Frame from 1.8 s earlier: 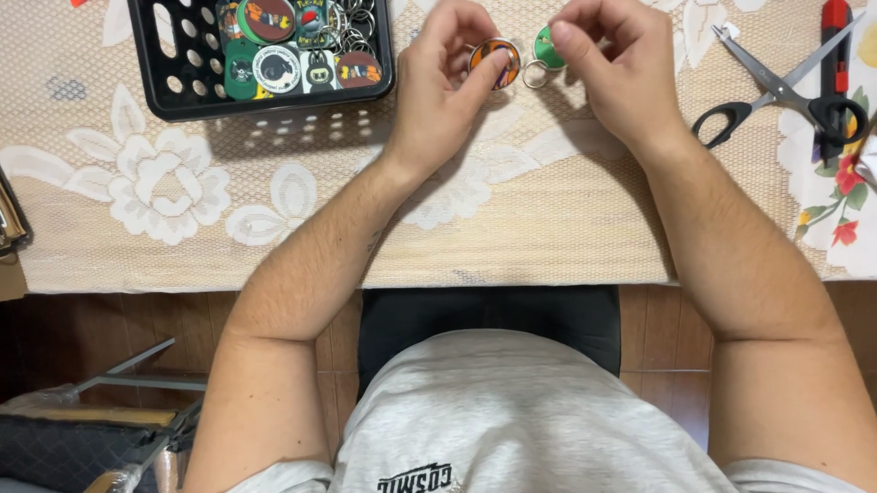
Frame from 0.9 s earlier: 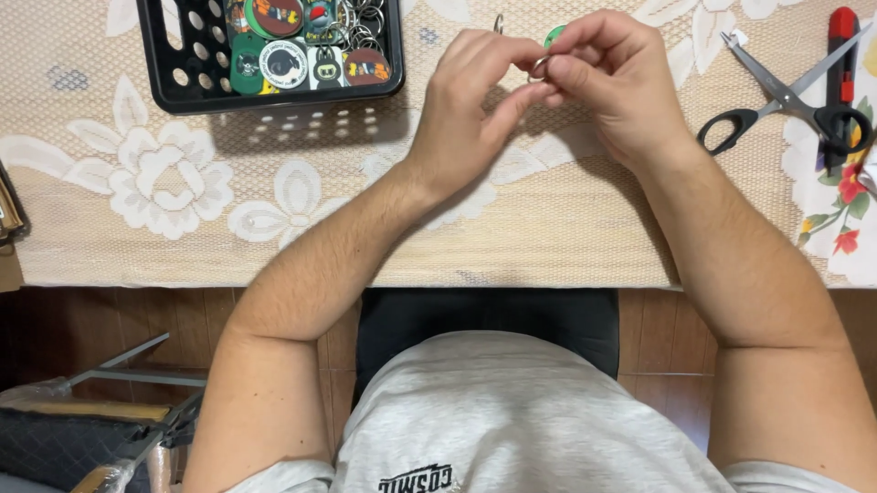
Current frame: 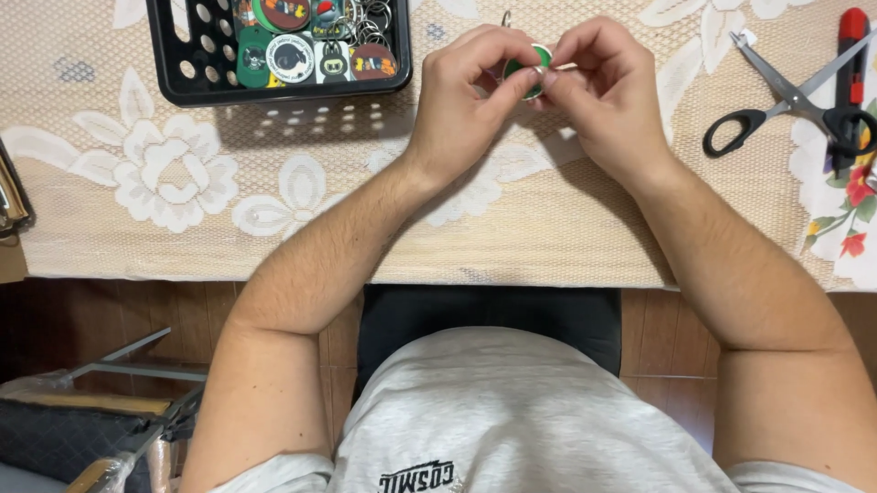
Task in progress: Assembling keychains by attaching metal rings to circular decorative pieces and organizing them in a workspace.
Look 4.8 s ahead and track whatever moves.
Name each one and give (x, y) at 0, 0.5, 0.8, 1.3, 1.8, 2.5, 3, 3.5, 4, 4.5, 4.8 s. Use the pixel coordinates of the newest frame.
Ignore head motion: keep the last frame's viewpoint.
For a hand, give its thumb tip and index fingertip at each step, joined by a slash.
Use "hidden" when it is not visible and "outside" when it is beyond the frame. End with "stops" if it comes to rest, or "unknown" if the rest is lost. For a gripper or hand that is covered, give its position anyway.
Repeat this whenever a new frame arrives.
green round keychain charm: (526, 71) (532, 69) (523, 54) (533, 61) (536, 70) (539, 73) (525, 80) (522, 100) (523, 79) (540, 79) (529, 75)
metal key ring: (543, 70) (544, 59) (559, 54) (574, 49) (559, 56) (558, 62) (544, 72) (540, 95) (546, 74) (554, 80) (556, 79)
left hand: (541, 72)/(541, 68) (542, 67)/(546, 41) (536, 60)/(530, 33) (541, 60)/(541, 41) (542, 63)/(554, 59) (549, 79)/(553, 72) (531, 92)/(519, 69) (524, 109)/(519, 89) (540, 84)/(532, 83) (546, 76)/(545, 75) (549, 76)/(543, 75)
right hand: (540, 73)/(566, 50) (545, 68)/(549, 64) (557, 50)/(565, 54) (573, 40)/(562, 30) (561, 53)/(555, 39) (559, 57)/(556, 42) (550, 58)/(548, 52) (548, 78)/(546, 80) (558, 66)/(547, 62) (548, 66)/(548, 73) (546, 61)/(549, 67)

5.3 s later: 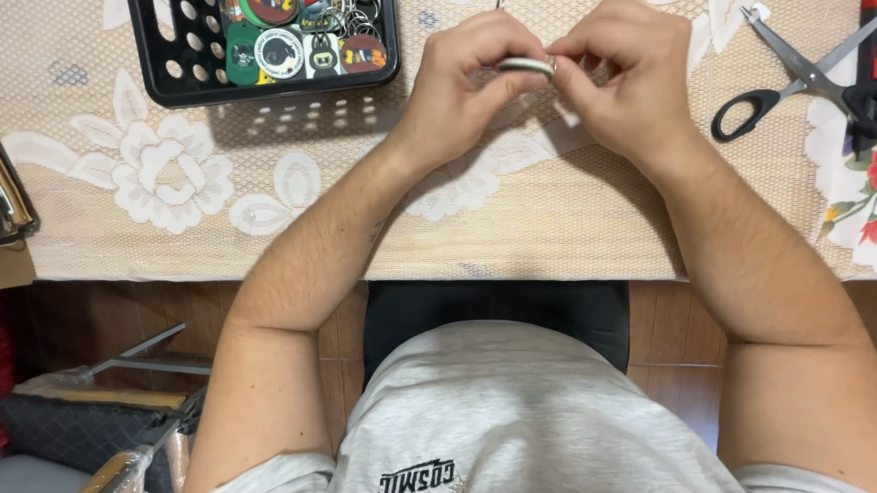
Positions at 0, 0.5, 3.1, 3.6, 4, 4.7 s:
green round keychain charm: (525, 64) (522, 52) (540, 49) stops
metal key ring: (554, 64) (553, 39) (558, 17) stops
small clear plastic bag: hidden hidden hidden outside (537, 69) (536, 80)
left hand: (544, 63)/(539, 57) (525, 55)/(530, 10) (540, 118)/(529, 123) (535, 61)/(530, 25) (524, 40)/(529, 24) (531, 58)/(535, 30)
right hand: (548, 48)/(548, 55) (556, 18)/(557, 37) outside outside (548, 56)/(551, 41) (563, 60)/(548, 58)

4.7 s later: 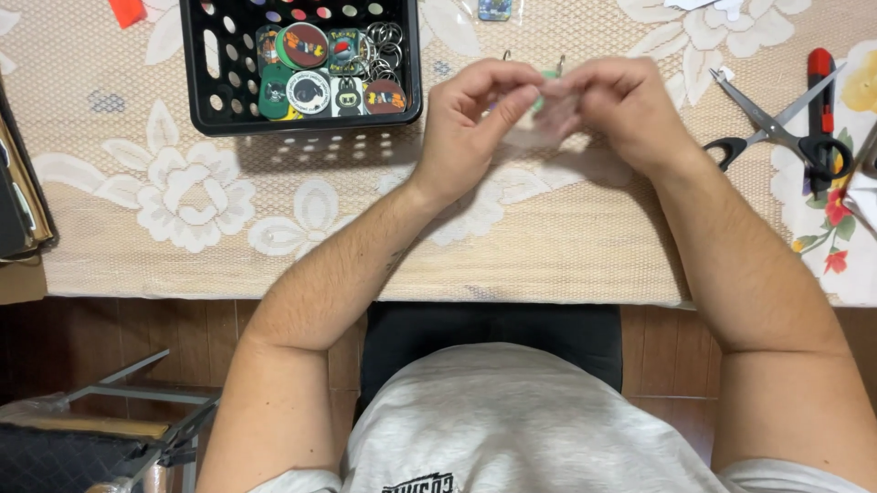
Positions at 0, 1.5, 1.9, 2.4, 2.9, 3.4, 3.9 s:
green round keychain charm: (545, 90) (576, 80) (592, 72) (581, 78) (570, 87) (542, 107) (537, 118)
metal key ring: (560, 64) (611, 88) (629, 82) (617, 88) (606, 94) (567, 107) (555, 96)
left hand: (539, 99)/(542, 76) (547, 109)/(540, 98) (543, 106)/(539, 96) (541, 103)/(539, 91) (543, 103)/(535, 94) (552, 119)/(548, 99) (541, 102)/(537, 76)
right hand: (562, 102)/(549, 100) (613, 70)/(651, 67) (624, 64)/(655, 68) (606, 73)/(622, 78) (601, 75)/(615, 86) (560, 96)/(574, 93) (561, 102)/(587, 62)

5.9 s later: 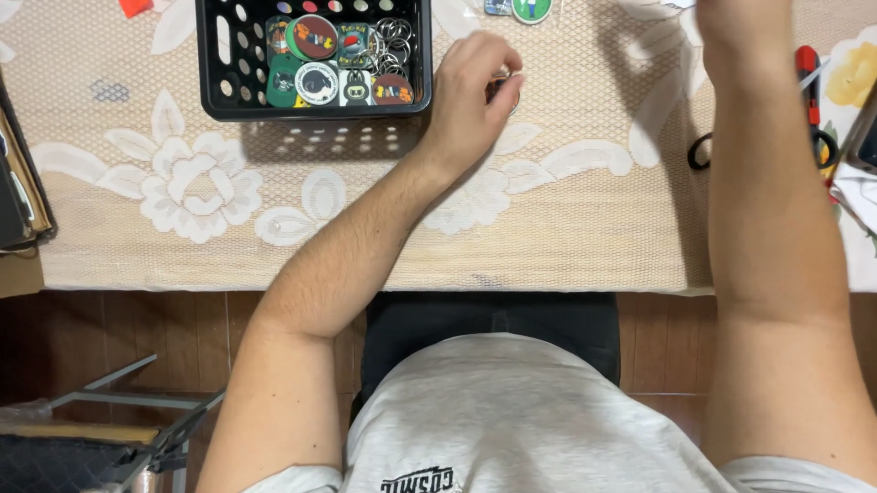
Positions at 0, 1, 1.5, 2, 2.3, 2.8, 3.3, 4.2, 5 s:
orange and purple round keychain: hidden hidden hidden hidden (525, 36) (578, 66) (572, 51) (591, 58) (566, 73)
small clear plastic bag: hidden (541, 114) (536, 71) (537, 90) (545, 71) (520, 94) (521, 89) (525, 97) (520, 102)
left hand: (514, 79)/(514, 79) (557, 92)/(553, 87) (536, 79)/(540, 49) (532, 66)/(551, 56) (531, 64)/(544, 53) (537, 75)/(539, 63) (540, 79)/(541, 67) (549, 92)/(550, 73) (555, 102)/(552, 80)
right hand: (657, 1)/outside (565, 94)/(566, 65) (593, 50)/(581, 41) (510, 65)/(511, 75) (534, 39)/(543, 30) (612, 59)/(622, 51) (596, 47)/(591, 50) (614, 55)/(624, 47) (595, 69)/(604, 68)

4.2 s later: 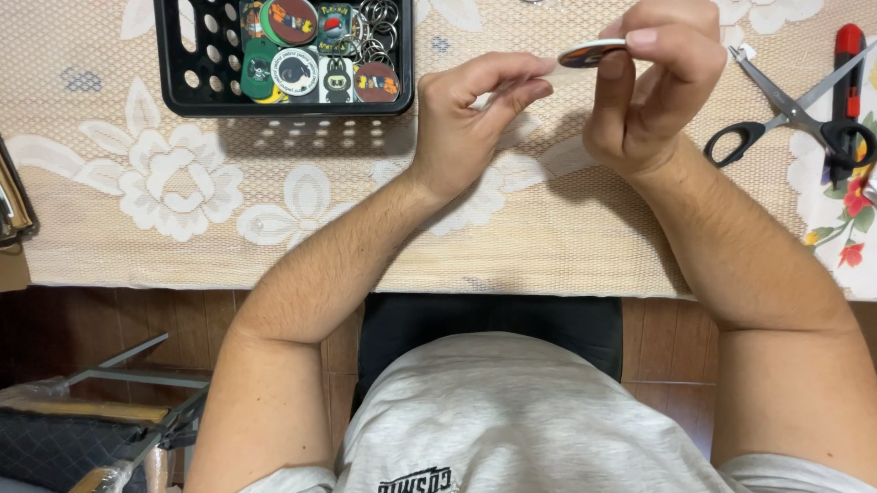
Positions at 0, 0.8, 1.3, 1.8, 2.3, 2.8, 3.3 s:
orange and purple round keychain: (592, 53) (563, 70) (569, 57) (586, 69) (562, 90) (533, 74) (538, 62)
right hand: (621, 48)/(632, 40) (598, 63)/(608, 64) (589, 46)/(591, 53) (624, 61)/(627, 58) (598, 88)/(602, 88) (540, 75)/(566, 65) (534, 81)/(563, 43)

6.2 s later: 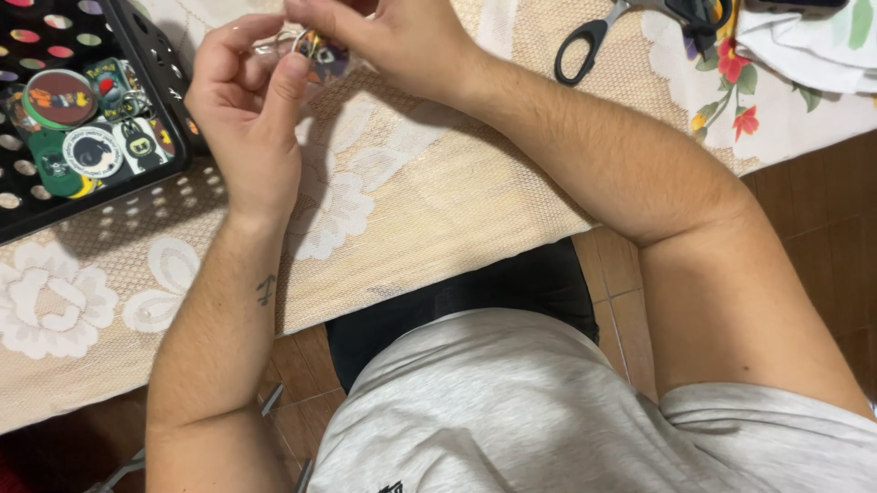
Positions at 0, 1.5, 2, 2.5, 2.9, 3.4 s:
orange and purple round keychain: (325, 58) (266, 24) stops
small clear plastic bag: (304, 55) (270, 23) stops
small clear plastic bag: hidden hidden outside (347, 28) (354, 44) (340, 72)
left hand: (304, 50)/(277, 28) (410, 123)/(348, 96) (347, 92)/outside (350, 78)/(343, 64) (345, 85)/(334, 87) (329, 88)/(305, 61)

